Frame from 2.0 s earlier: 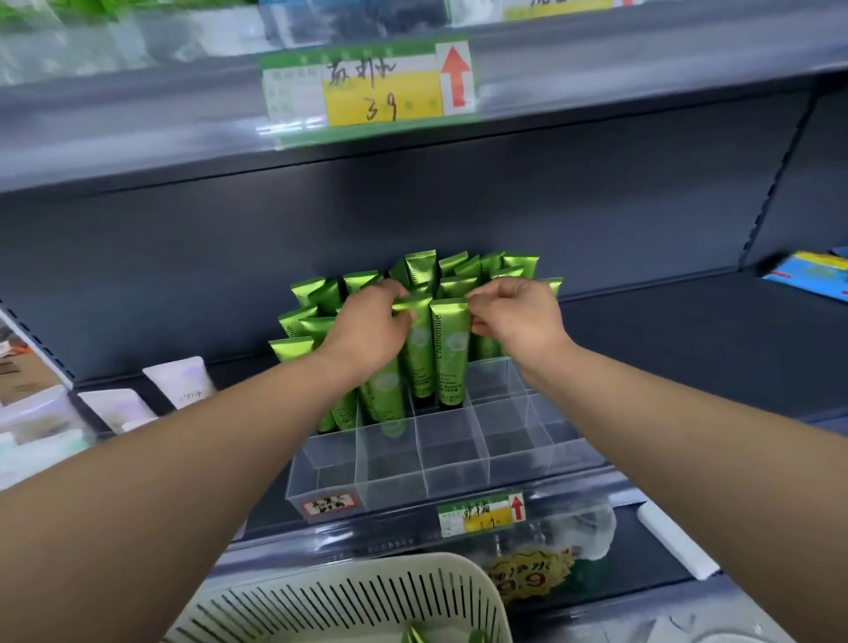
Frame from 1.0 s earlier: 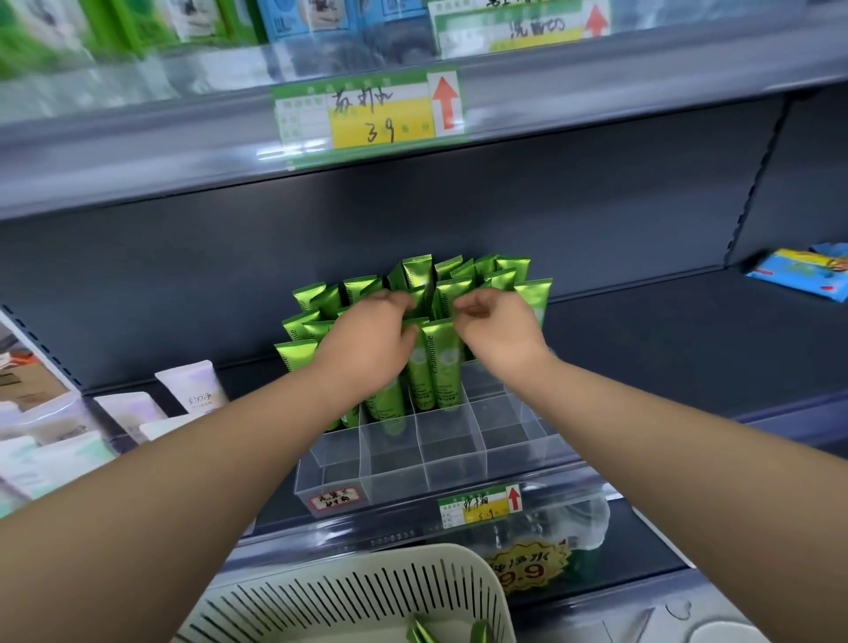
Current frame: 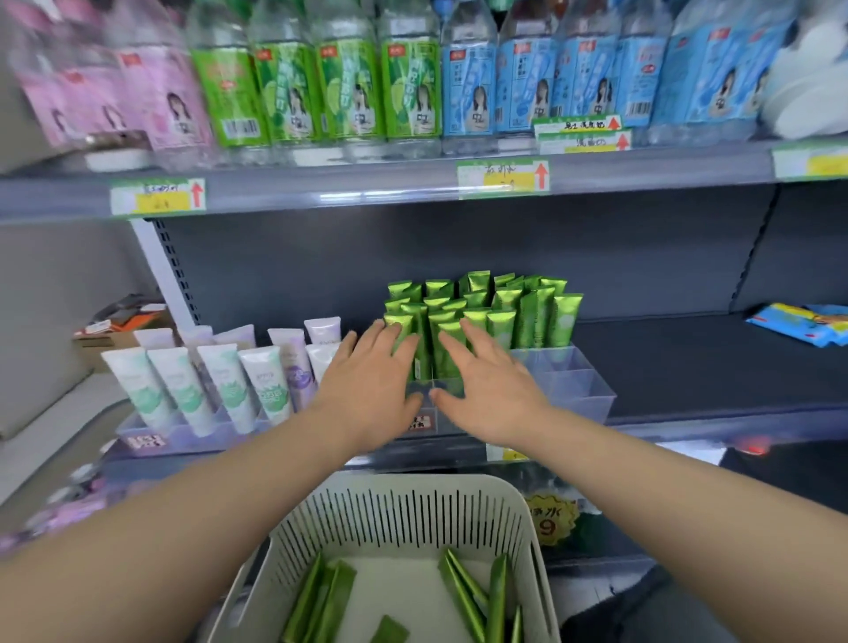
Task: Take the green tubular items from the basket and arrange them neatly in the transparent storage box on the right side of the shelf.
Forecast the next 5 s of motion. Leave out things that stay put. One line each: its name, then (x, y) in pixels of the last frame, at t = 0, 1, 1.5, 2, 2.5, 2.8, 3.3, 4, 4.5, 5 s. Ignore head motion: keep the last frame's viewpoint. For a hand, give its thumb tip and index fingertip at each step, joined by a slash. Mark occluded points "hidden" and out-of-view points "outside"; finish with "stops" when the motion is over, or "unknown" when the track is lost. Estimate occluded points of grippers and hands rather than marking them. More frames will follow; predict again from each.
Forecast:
green tube with black cap: (334, 603) (334, 603) (334, 603) (334, 603) (318, 625) (315, 636) (313, 638) (349, 602) (408, 547) (484, 461)
green tube with black cap: (390, 631) (390, 631) (390, 631) (390, 631) outside outside (346, 638) (390, 597) (458, 557) (540, 468)
left hand: (425, 387)/(416, 324) (337, 579)/(333, 524) (337, 583)/(343, 554) (344, 584)/(354, 549) (341, 586)/(354, 549) (335, 588)/(340, 586) (337, 602)/(345, 590) (356, 563)/(375, 561) (409, 499)/(423, 487) (478, 418)/(491, 406)
right hand: (429, 387)/(440, 324) (389, 606)/(400, 526) (402, 639)/(398, 579) outside/(378, 621) (399, 640)/(368, 624) (388, 638)/(370, 625) (384, 627)/(388, 625) (419, 568)/(416, 568) (464, 494)/(461, 498) (531, 409)/(531, 419)

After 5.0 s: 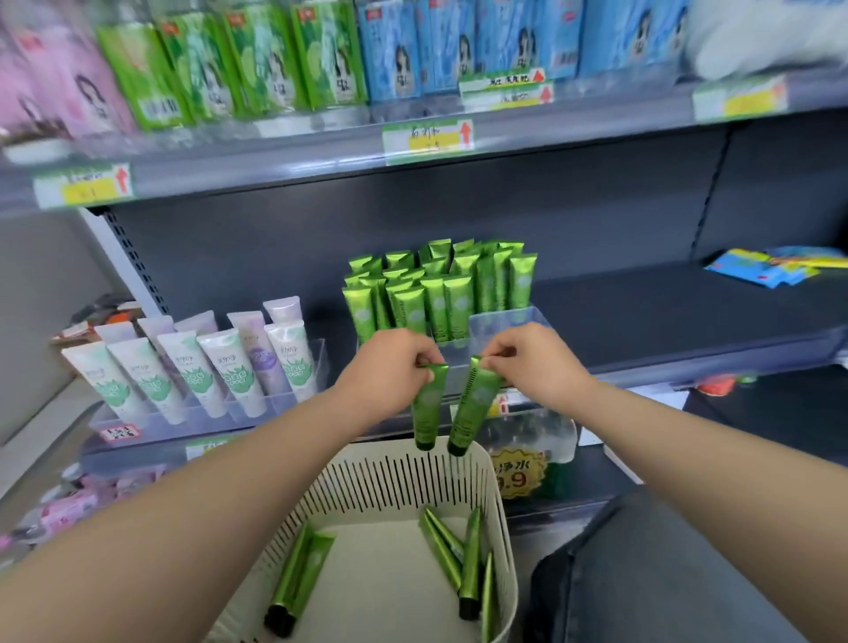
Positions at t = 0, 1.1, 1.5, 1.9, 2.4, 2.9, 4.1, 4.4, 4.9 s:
green tube with black cap: (428, 406) (487, 282) (483, 296) (479, 306) stops
green tube with black cap: (474, 406) (518, 278) (504, 297) (499, 302) (496, 303) hidden (497, 305) stops
left hand: (430, 370)/(442, 359) (483, 258)/(489, 249) (481, 263)/(489, 253) (478, 271)/(483, 260) (463, 272)/(474, 255) (462, 284)/(462, 245) (356, 442)/(343, 375) (346, 503)/(337, 438) (367, 537)/(357, 496)
right hand: (480, 359)/(480, 368) (529, 243)/(521, 246) (511, 265)/(499, 268) (507, 267)/(492, 269) (503, 272)/(492, 262) (473, 282)/(474, 245) (367, 452)/(371, 382) (380, 503)/(382, 433) (416, 535)/(414, 491)

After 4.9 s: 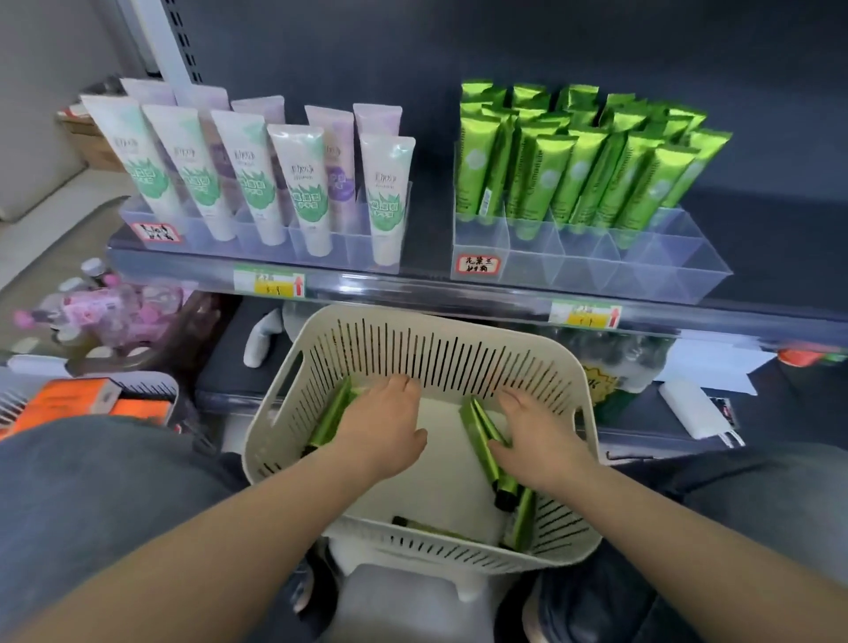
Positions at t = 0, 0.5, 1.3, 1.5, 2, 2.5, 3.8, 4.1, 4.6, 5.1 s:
green tube with black cap: (480, 441) (480, 441) (484, 447) (479, 449) (469, 460) (462, 459) (569, 354) (675, 286) (779, 182) (744, 158)
green tube with black cap: (493, 427) (493, 427) (500, 451) (496, 447) (480, 442) (473, 442) (631, 340) (737, 289) (810, 197) (761, 174)
left hand: (429, 423)/(419, 377) (457, 424)/(448, 399) (472, 417)/(464, 408) (467, 421)/(460, 411) (448, 432)/(441, 429) (439, 431)/(435, 428) (567, 291)/(575, 299) (677, 219)/(673, 228) (793, 103)/(778, 112) (757, 95)/(751, 105)
right hand: (484, 434)/(484, 388) (488, 420)/(486, 415) (488, 410)/(486, 427) (482, 413)/(480, 428) (462, 425)/(473, 425) (460, 427)/(467, 429) (655, 319)/(680, 321) (772, 266)/(801, 267) outside (799, 146)/(815, 141)

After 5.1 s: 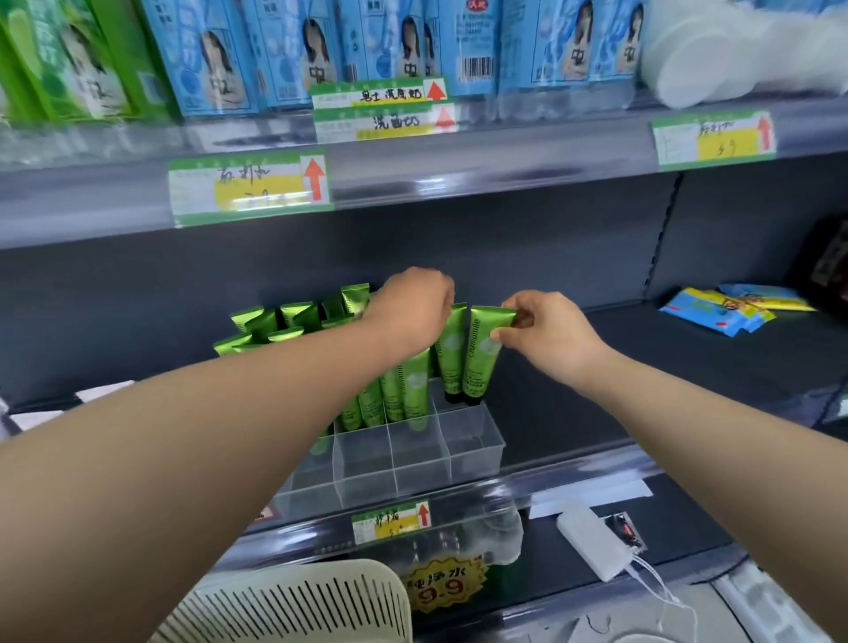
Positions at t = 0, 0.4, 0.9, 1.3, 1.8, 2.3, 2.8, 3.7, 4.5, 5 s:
green tube with black cap: (452, 353) (443, 368) stops
green tube with black cap: (482, 354) (469, 368) (466, 375) (471, 369) stops
left hand: (441, 301)/(446, 306) (431, 323)/(438, 327) (432, 320)/(439, 327) (420, 325)/(427, 307) (364, 398)/(368, 335) (234, 568)/(237, 472) outside/(186, 628) outside outside/(223, 642) outside
right hand: (490, 333)/(496, 330) (475, 349)/(474, 343) (478, 355)/(470, 346) (472, 346)/(472, 313) (392, 418)/(409, 339) (280, 574)/(313, 458) outside/(279, 608) outside outside outside

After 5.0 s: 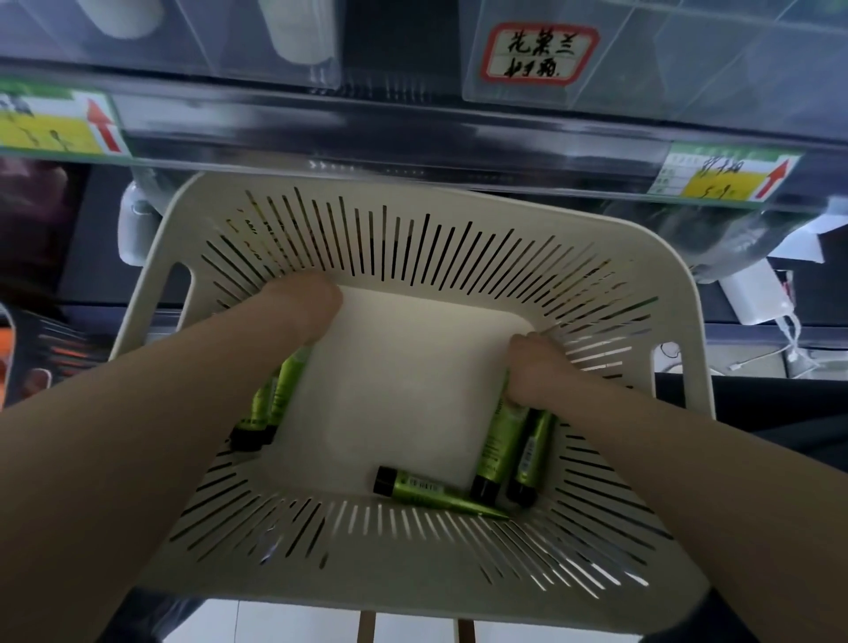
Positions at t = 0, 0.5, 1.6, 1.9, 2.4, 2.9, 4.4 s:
green tube with black cap: (286, 384) (296, 384) (403, 411) (489, 375) hidden hidden outside
green tube with black cap: (501, 440) (499, 436) (598, 436) (762, 428) hidden hidden outside
left hand: (302, 321)/(311, 313) (326, 330)/(332, 327) (432, 369)/(452, 346) (569, 263)/(599, 231) unknown
right hand: (511, 396)/(514, 357) (501, 388)/(512, 379) (596, 388)/(615, 369) (736, 335)/(798, 320) unknown

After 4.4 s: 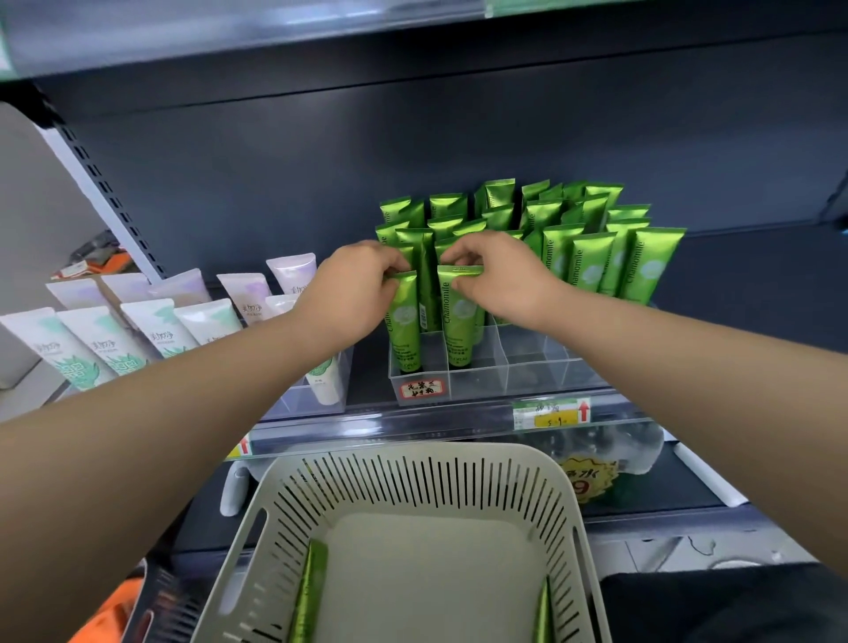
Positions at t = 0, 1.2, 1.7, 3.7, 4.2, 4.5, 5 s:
green tube with black cap: (403, 322) (392, 340) (392, 340) hidden hidden hidden hidden
green tube with black cap: (309, 593) (309, 593) (309, 593) (309, 593) (305, 614) (302, 626) outside
left hand: (391, 275)/(406, 264) (382, 371)/(360, 265) (370, 513)/(341, 413) (333, 535)/(341, 510) unknown
right hand: (452, 279)/(439, 257) (417, 377)/(428, 261) (411, 512)/(417, 397) outside outside outside outside

